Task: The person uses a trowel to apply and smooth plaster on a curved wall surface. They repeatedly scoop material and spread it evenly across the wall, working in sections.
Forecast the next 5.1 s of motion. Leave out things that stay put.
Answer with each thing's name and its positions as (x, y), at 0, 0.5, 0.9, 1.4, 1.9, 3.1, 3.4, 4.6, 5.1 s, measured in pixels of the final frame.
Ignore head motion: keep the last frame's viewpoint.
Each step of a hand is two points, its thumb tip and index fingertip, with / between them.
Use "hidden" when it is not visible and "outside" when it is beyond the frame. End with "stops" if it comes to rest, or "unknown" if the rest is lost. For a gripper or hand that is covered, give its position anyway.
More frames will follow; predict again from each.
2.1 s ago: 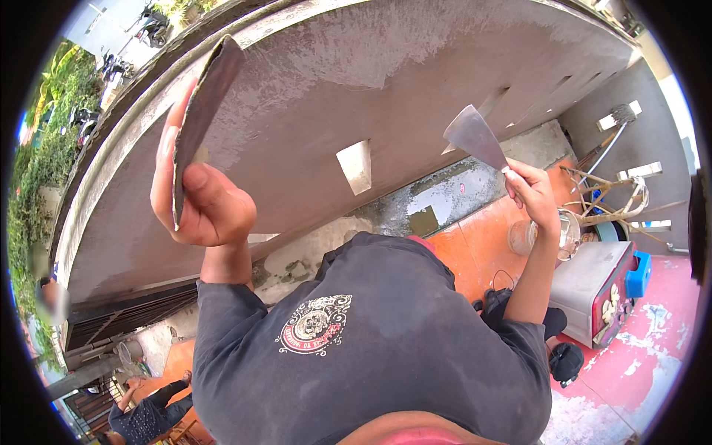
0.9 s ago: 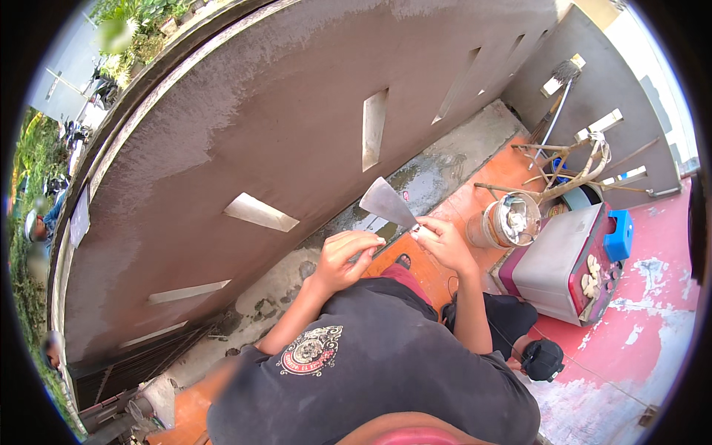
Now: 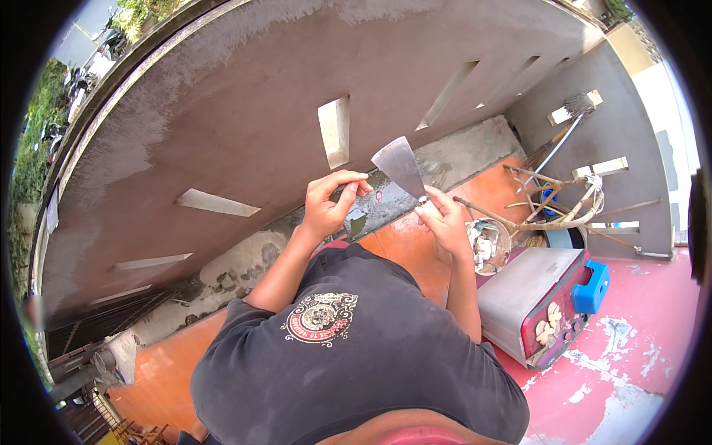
metal putty knife with wooden handle: (406, 176) (397, 120) (357, 83) (355, 63) (350, 67) (342, 70) (337, 64) (352, 60) (346, 59)
left hand: (354, 183)/(365, 178) (361, 145)/(365, 133) (345, 69)/(349, 67) (332, 50)/(334, 53) (318, 43)/(325, 51) (322, 43)/(324, 47) (315, 38)/(317, 43) (318, 33)/(324, 43) (313, 30)/(322, 36)
right hand: (417, 212)/(421, 188) (412, 157)/(404, 136) (396, 99)/(367, 90) (389, 74)/(371, 69) (379, 81)/(363, 74) (374, 97)/(358, 88) (371, 88)/(356, 83) (380, 77)/(361, 67) (377, 77)/(356, 74)

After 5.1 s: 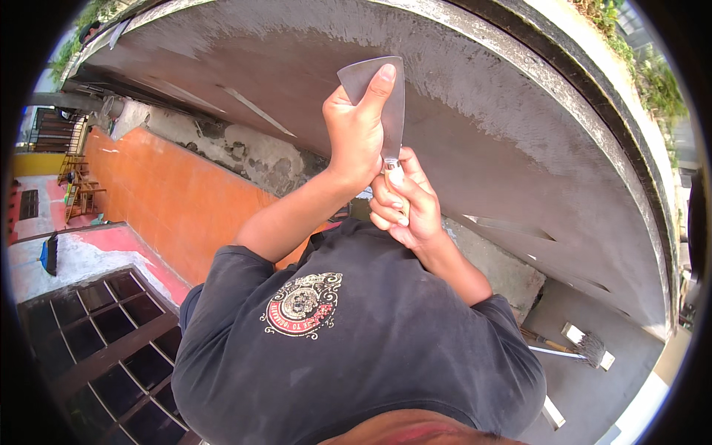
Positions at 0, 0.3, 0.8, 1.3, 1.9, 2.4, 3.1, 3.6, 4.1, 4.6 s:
metal putty knife with wooden handle: (386, 122) (396, 127) (401, 126) (400, 111) (432, 153) (405, 145) (391, 137) (393, 144) (377, 121) (389, 133)
left hand: (382, 62)/(388, 77) (395, 67)/(398, 83) (402, 63)/(406, 78) (401, 63)/(403, 73) (415, 161)/(431, 152) (393, 133)/(404, 132) (374, 118)/(387, 122) (373, 121)/(386, 125) (355, 105)/(372, 106) (379, 115)/(386, 118)
right hand: (398, 168)/(387, 145) (407, 175)/(400, 148) (415, 170)/(407, 146) (413, 165)/(405, 142) (449, 199)/(441, 175) (418, 177)/(413, 165) (404, 172)/(395, 156) (402, 178)/(397, 165) (394, 165)/(391, 154) (400, 169)/(393, 157)

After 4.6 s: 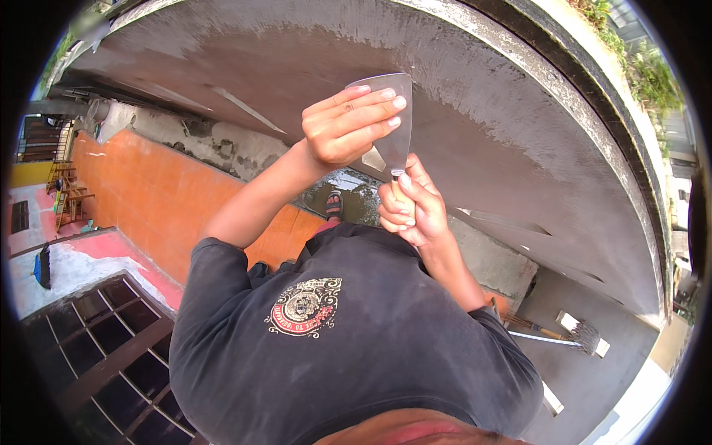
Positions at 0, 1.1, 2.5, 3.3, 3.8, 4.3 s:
metal putty knife with wooden handle: (393, 136) (392, 135) (382, 118) (393, 132) (400, 128) (430, 113)
left hand: (383, 117)/(391, 120) (374, 112)/(387, 120) (367, 97)/(377, 102) (377, 110)/(391, 118) (382, 113)/(395, 116) (379, 167)/(387, 165)
right hand: (404, 172)/(397, 160) (404, 172)/(396, 161) (400, 162)/(390, 148) (408, 171)/(400, 160) (417, 168)/(410, 157) (455, 153)/(442, 132)

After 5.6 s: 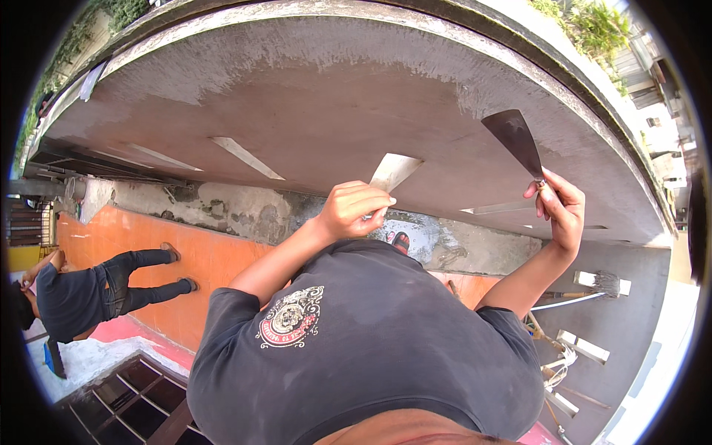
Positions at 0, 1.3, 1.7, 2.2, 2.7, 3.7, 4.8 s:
metal putty knife with wooden handle: (521, 149) (432, 114) (417, 153) (443, 149) (445, 145) (429, 151) (414, 146)
left hand: (381, 208)/(389, 203) (375, 211)/(382, 209) (390, 203)/(398, 176) (450, 122)/(460, 131) (448, 111)/(452, 120) (433, 121)/(433, 129) (417, 118)/(417, 126)
right hand: (544, 190)/(538, 160) (477, 151)/(464, 128) (451, 190)/(441, 177) (460, 189)/(451, 162) (464, 184)/(457, 165) (444, 193)/(438, 176) (429, 188)/(424, 172)

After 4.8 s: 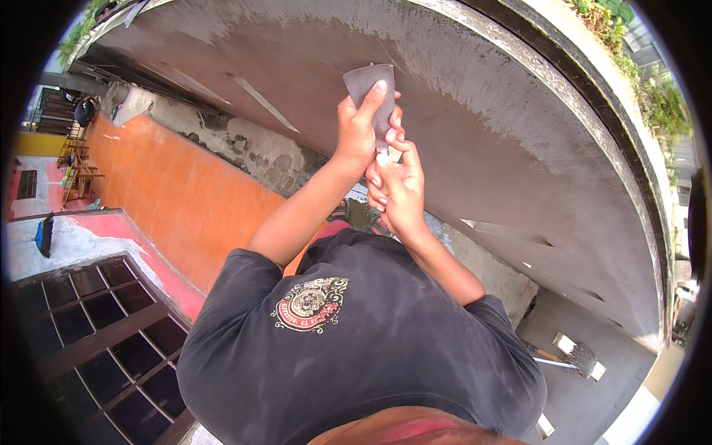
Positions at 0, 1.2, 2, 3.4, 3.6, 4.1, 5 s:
metal putty knife with wooden handle: (377, 113) (372, 97) (380, 110) (383, 104) (392, 120) (459, 151) (453, 111)
left hand: (380, 83)/(390, 96) (371, 71)/(385, 85) (379, 80)/(391, 97) (382, 76)/(392, 93) (393, 77)/(401, 99) (370, 114)/(392, 128) (286, 107)/(300, 121)
right hand: (383, 160)/(385, 144) (383, 155)/(387, 136) (390, 162)/(391, 146) (394, 159)/(395, 141) (396, 156)/(399, 141) (467, 198)/(466, 175) (451, 158)/(451, 137)

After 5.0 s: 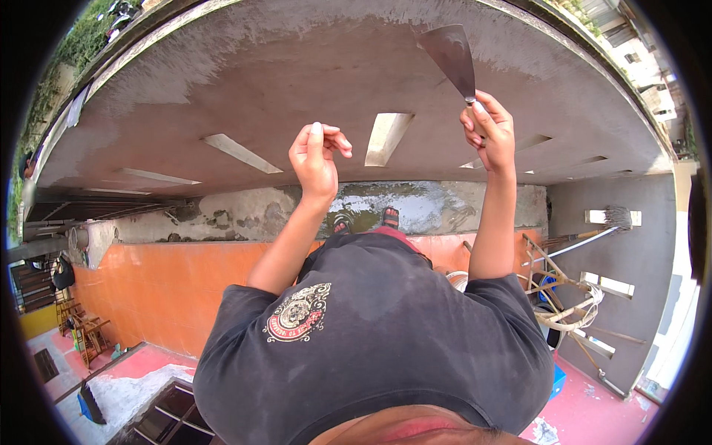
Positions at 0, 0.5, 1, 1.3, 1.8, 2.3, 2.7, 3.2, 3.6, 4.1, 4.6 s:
metal putty knife with wooden handle: (457, 69) (422, 87) (373, 59) (518, 78) (371, 106) (418, 133) (462, 136) (441, 131) (421, 129) (389, 138) (331, 128)
left hand: (313, 126)/(333, 133) (305, 139)/(322, 148) (316, 132)/(333, 142) (308, 131)/(327, 138) (372, 143)/(377, 131) (433, 125)/(453, 125) (477, 135)/(492, 143) (460, 133)/(475, 141) (448, 132)/(464, 140) (417, 141)/(437, 146) (353, 127)/(376, 134)
right hand: (474, 104)/(464, 90) (449, 128)/(439, 120) (422, 88)/(409, 84) (543, 105)/(531, 100) (418, 122)/(403, 112) (503, 186)/(498, 146) (652, 290)/(630, 341) (670, 235)/(614, 350) (666, 218)/(640, 258) (631, 372)/(644, 386) (452, 271)/(459, 295)

